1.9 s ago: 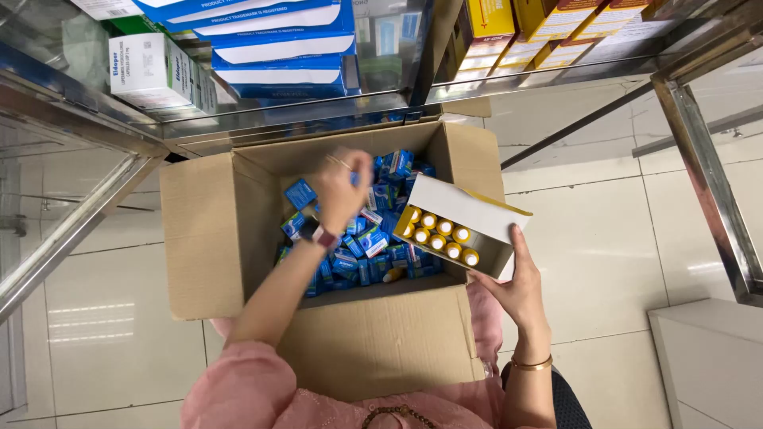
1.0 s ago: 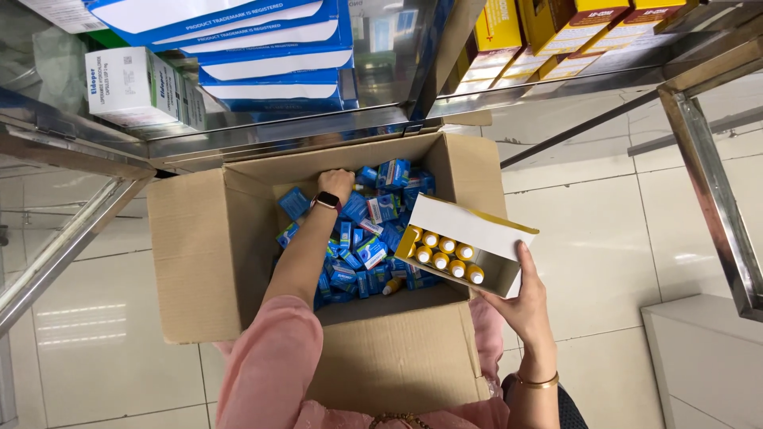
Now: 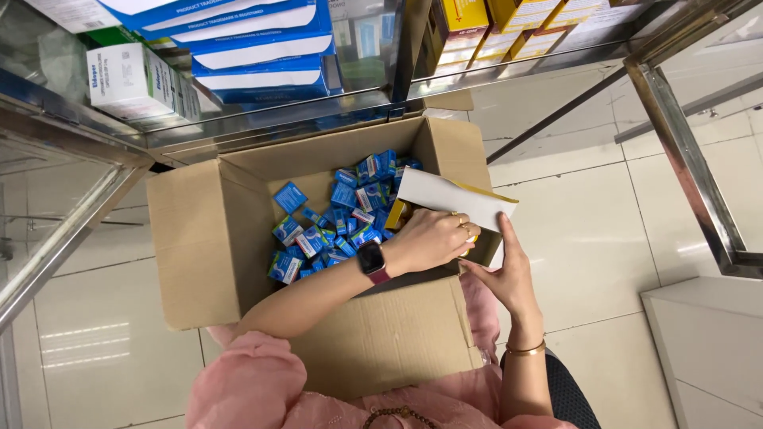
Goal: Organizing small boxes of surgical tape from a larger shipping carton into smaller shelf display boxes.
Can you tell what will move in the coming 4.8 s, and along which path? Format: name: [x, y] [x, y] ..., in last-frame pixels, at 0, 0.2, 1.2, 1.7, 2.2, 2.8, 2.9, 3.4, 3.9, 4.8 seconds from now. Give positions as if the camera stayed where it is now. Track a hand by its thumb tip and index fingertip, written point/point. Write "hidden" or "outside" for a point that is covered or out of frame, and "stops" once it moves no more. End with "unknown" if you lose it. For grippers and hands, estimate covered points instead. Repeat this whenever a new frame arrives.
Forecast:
yellow display box: [453, 214] [461, 218] [482, 239] [483, 242] [478, 241] [470, 227] [473, 223] [474, 233] [484, 235] [468, 237]
yellow bottle with white cap: [470, 238] [470, 234] [500, 250] [500, 252] [496, 251] [493, 248] [493, 247] [490, 244] [499, 248] [485, 249]
yellow bottle with white cap: [383, 270] [383, 270] [383, 270] [384, 262] [385, 254] [438, 261] [448, 262] [497, 268] [505, 272] [494, 273]
yellow bottle with white cap: hidden hidden [279, 293] [279, 293] [279, 293] [279, 293] [279, 293] hidden hidden [323, 257]
left hand: [474, 243]/[472, 234] [464, 222]/[461, 216] [332, 215]/[326, 197] [385, 283]/[391, 259] [385, 260]/[381, 255] [487, 279]/[500, 264] [485, 282]/[492, 272] [288, 289]/[289, 289] [298, 256]/[301, 239] [308, 265]/[306, 263]
right hand: [463, 262]/[504, 211] [465, 264]/[505, 215] [484, 279]/[538, 232] [482, 280]/[539, 236] [484, 279]/[538, 237] [489, 278]/[528, 233] [488, 276]/[529, 232] [476, 275]/[532, 230] [482, 278]/[540, 236] [477, 278]/[530, 236]

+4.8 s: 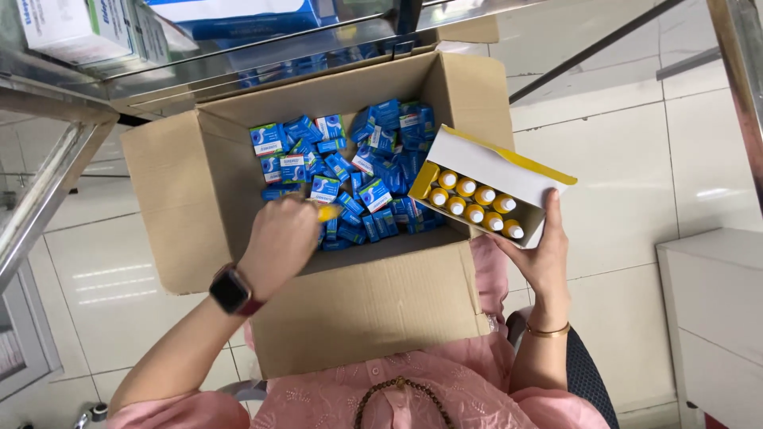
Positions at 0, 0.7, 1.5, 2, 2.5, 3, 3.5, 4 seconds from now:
yellow display box: [486, 191] [490, 172] [510, 188] [498, 195] stops
yellow bottle with white cap: [504, 204] [511, 198] [518, 192] hidden hidden hidden hidden hidden
yellow bottle with white cap: [514, 230] [519, 224] [525, 218] hidden hidden hidden hidden hidden
yellow bottle with white cap: [328, 212] [427, 208] [538, 203] hidden hidden hidden hidden hidden
left hand: [312, 222]/[309, 219] [532, 220]/[544, 203] [437, 167]/[444, 142] [435, 165]/[446, 138] [459, 190]/[451, 136] [456, 192]/[451, 138] [461, 190]/[454, 139] [451, 174]/[449, 143]
right hand: [493, 234]/[558, 190] [502, 229]/[568, 182] [566, 208]/[572, 179] [542, 221]/[530, 208] [520, 222]/[526, 198] [526, 224]/[527, 201] [530, 220]/[528, 197] [511, 238]/[516, 208]

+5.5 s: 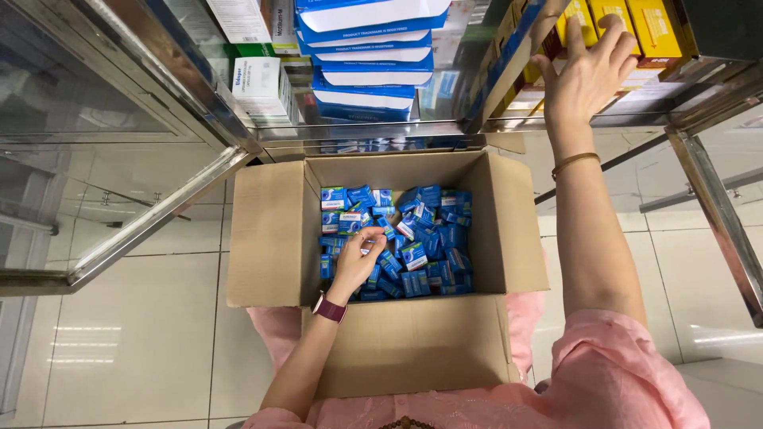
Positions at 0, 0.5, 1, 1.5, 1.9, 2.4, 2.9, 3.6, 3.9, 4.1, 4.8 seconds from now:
yellow display box: [575, 30] [560, 23] [560, 23] hidden hidden hidden hidden hidden hidden hidden hidden
blue Suremed display box: [372, 14] outside [417, 160] [475, 272] [493, 273] [487, 267] [493, 263] [494, 267] [496, 267] [492, 265] [488, 263]
small blue tape box: [371, 241] [371, 241] [371, 241] [371, 241] [371, 241] [371, 241] [371, 241] [371, 241] [371, 241] [372, 241] [541, 277]
left hand: [384, 239]/[382, 232] [381, 242]/[380, 236] [342, 224]/[362, 211] [432, 236]/[440, 231] [470, 299]/[452, 220] [455, 260]/[448, 233] [433, 237]/[434, 230] [428, 236]/[426, 227] [385, 254]/[355, 248] [361, 253]/[358, 236] [506, 280]/[519, 270]
right hand: [539, 67]/[574, 24] [414, 50]/outside [464, 195]/[460, 159] [505, 312]/[515, 285] [584, 217]/[615, 210] [519, 272]/[550, 229] [560, 288]/[560, 254] [550, 290]/[556, 253] stops

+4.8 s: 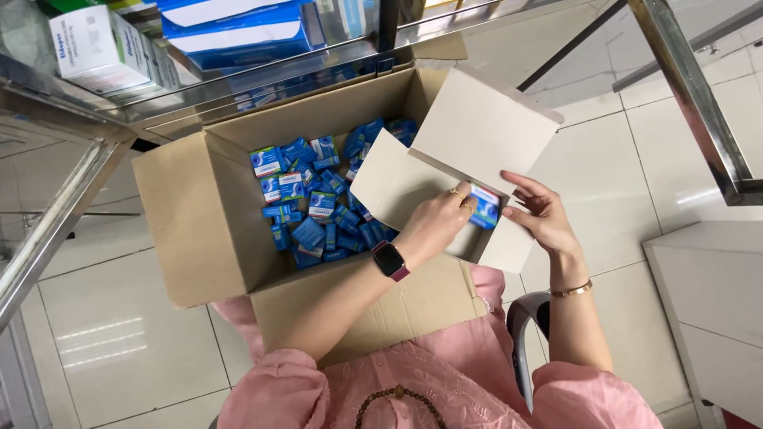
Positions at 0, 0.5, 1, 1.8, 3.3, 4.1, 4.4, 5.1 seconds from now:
small blue tape box: hidden hidden hidden [441, 211] [461, 237] [460, 235] [460, 233] [460, 240]
small blue tape box: hidden hidden hidden hidden [321, 206] [314, 200] [302, 196] [443, 217]
left hand: [456, 214]/[467, 201] [315, 165]/[315, 162] [327, 181]/[334, 177] [453, 210]/[453, 192] [307, 144]/[308, 143] [329, 231]/[326, 211] [305, 206]/[301, 186] [420, 231]/[438, 221]

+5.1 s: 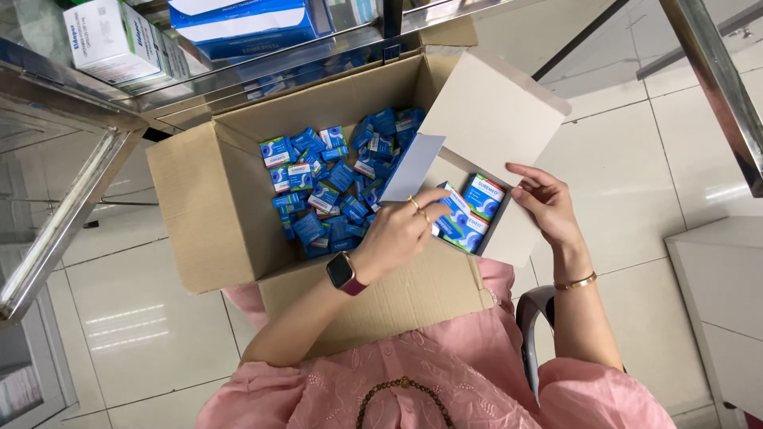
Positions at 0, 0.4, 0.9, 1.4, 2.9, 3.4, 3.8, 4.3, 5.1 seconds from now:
small blue tape box: [451, 209] [431, 207] [433, 211] [432, 209] [433, 211] [434, 211] [433, 211] [440, 214] [433, 211]
small blue tape box: hidden hidden hidden hidden hidden hidden [299, 146] [457, 163] [409, 198]
left hand: [427, 222]/[445, 212] [422, 214]/[416, 205] [366, 178]/[368, 177] [379, 199]/[372, 173] [350, 153]/[346, 151] [324, 203]/[329, 182] [326, 158]/[300, 126] [432, 183]/[465, 155] [406, 173]/[407, 172]

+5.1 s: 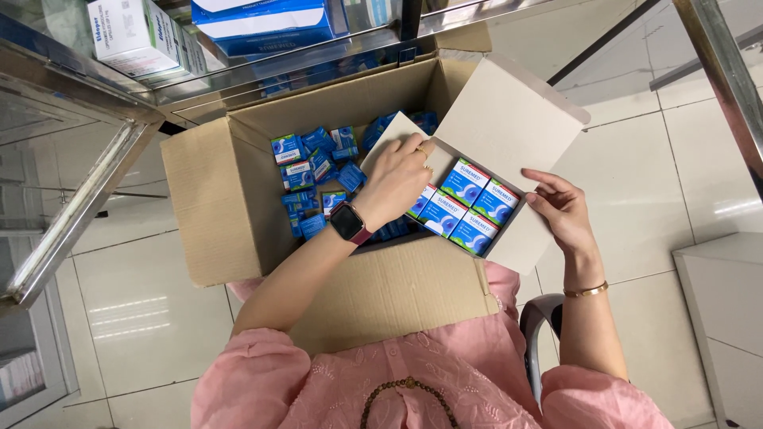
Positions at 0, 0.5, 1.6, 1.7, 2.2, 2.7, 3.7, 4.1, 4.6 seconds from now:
small blue tape box: hidden hidden hidden hidden hidden hidden hidden [381, 169] [481, 235]
left hand: [417, 176]/[419, 175] [355, 178]/[343, 170] [467, 175]/[481, 166] [461, 163]/[466, 163] [442, 159]/[445, 163] [437, 167]/[443, 162] [314, 191]/[306, 158] [367, 152]/[373, 152] [481, 220]/[474, 200]

